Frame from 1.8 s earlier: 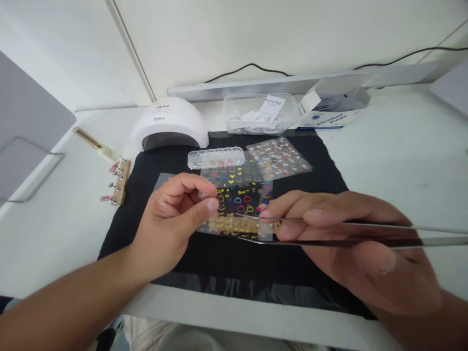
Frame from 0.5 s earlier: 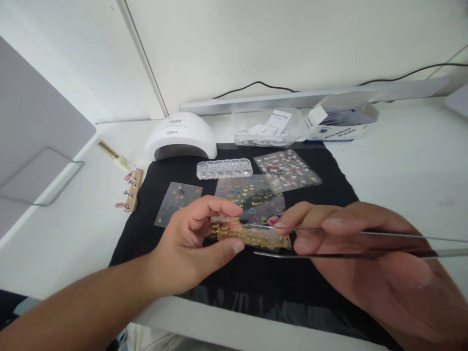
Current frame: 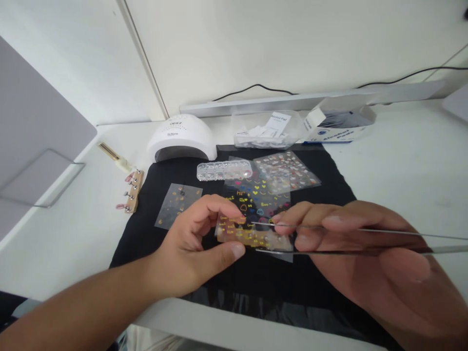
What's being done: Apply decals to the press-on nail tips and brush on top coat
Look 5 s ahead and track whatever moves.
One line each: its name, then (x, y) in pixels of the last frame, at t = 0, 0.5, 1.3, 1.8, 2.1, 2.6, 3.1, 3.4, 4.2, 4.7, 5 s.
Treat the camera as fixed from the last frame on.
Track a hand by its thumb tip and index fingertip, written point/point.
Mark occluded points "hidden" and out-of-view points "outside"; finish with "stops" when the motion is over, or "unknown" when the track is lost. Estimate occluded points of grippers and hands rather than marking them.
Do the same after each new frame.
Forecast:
curved metal tweezers: (369, 242) (370, 224) (374, 197) (403, 209) (388, 244) (387, 236) (363, 227) (368, 208) (354, 183) (357, 185) (344, 184)
clear decal sheet with neon hearts and yellow lettering: (256, 207) (260, 208) (264, 187) (261, 189) (261, 189) (261, 189) (261, 189) (261, 189) (261, 189) (261, 189) (265, 190)
left hand: (245, 246)/(243, 220) (210, 193)/(208, 193) (217, 212)/(226, 203) (227, 216)/(238, 211) (235, 238)/(254, 231) (236, 244)/(253, 234) (231, 229)/(239, 219) (185, 178)/(183, 180) (214, 205)/(224, 203) (219, 206)/(234, 199) (222, 215)/(242, 192)
right hand: (406, 257)/(335, 227) (402, 224)/(343, 211) (340, 194)/(308, 185) (418, 216)/(349, 193) (396, 266)/(316, 226) (365, 242)/(315, 227) (360, 233)/(314, 225) (347, 207)/(309, 206) (316, 171)/(292, 181) (321, 171)/(295, 181) (312, 167)/(293, 174)

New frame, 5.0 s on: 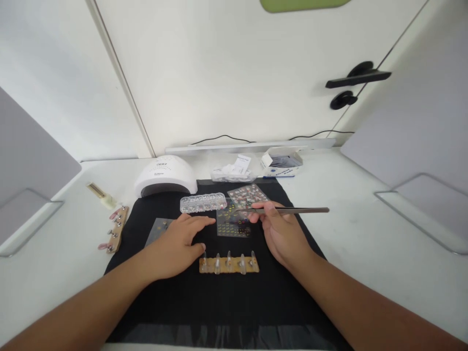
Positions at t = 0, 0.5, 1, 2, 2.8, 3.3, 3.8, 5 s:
curved metal tweezers: (282, 211) (282, 210) (292, 211) (262, 185) (264, 184) (263, 188) (256, 189) (251, 191)
clear decal sheet with neon hearts and yellow lettering: (234, 217) (237, 220) (221, 221) (214, 229) (219, 230) (212, 231) (209, 237) (206, 244)
left hand: (200, 243)/(216, 220) (212, 227)/(227, 218) (211, 218)/(208, 215) (203, 223)/(215, 219) (209, 212)/(207, 210) (218, 215)/(219, 216) (216, 217)/(218, 221) (219, 212)/(216, 221)
right hand: (262, 199)/(252, 203) (270, 198)/(258, 207) (279, 201)/(264, 207) (258, 178)/(245, 187) (261, 177)/(251, 186) (256, 183)/(247, 190) (258, 182)/(246, 188) (252, 186)/(240, 192)

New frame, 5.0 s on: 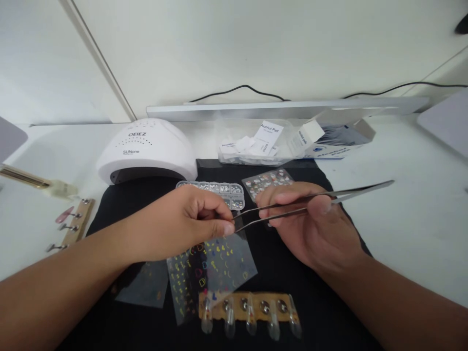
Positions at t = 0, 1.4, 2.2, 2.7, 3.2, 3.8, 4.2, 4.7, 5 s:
curved metal tweezers: (314, 202) (322, 200) (339, 198) (373, 217) (376, 233) (382, 262) (371, 258) (368, 250) (366, 250)
clear decal sheet with neon hearts and yellow lettering: (210, 268) (208, 272) (230, 248) (242, 240) (240, 260) (235, 265) stops
left hand: (234, 227)/(228, 237) (238, 227)/(233, 239) (231, 209)/(226, 207) (235, 206)/(224, 206) (245, 225)/(244, 231) (240, 227)/(248, 241) (236, 229)/(249, 242) (236, 228)/(245, 243) (235, 227)/(246, 239)
right hand: (321, 193)/(283, 199) (350, 187)/(301, 191) (384, 181)/(324, 186) outside/(369, 201) unknown

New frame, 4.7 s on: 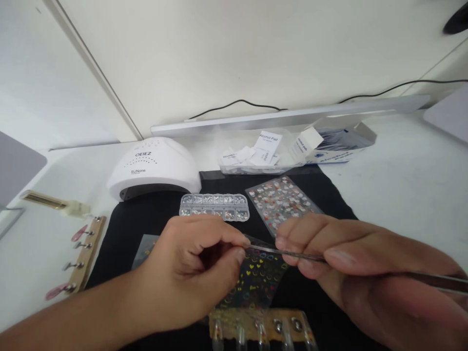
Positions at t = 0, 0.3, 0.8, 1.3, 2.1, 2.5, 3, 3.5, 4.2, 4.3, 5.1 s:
clear decal sheet with neon hearts and yellow lettering: (238, 283) (239, 284) (241, 285) (241, 285) (240, 300) (242, 301) stops
left hand: (238, 243)/(249, 258) (237, 242)/(249, 254) (238, 246)/(251, 259) (238, 245)/(251, 258) (241, 249)/(250, 261) (241, 252)/(248, 271) (243, 251)/(253, 268) (243, 252)/(249, 264) (242, 254)/(249, 275) (242, 255)/(249, 273) (242, 259)/(247, 280)

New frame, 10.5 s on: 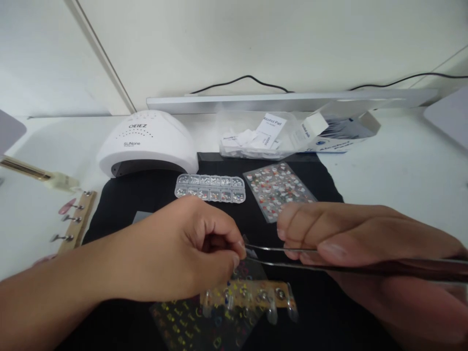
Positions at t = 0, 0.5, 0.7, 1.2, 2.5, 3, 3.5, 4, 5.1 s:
curved metal tweezers: (359, 267) (359, 264) (360, 260) (365, 255) hidden hidden hidden hidden hidden
clear decal sheet with neon hearts and yellow lettering: (212, 297) (212, 297) (213, 297) (215, 296) hidden hidden outside outside (281, 350)
left hand: (236, 267)/(238, 273) (238, 267)/(239, 276) (237, 268)/(238, 275) (239, 257)/(239, 274) unknown

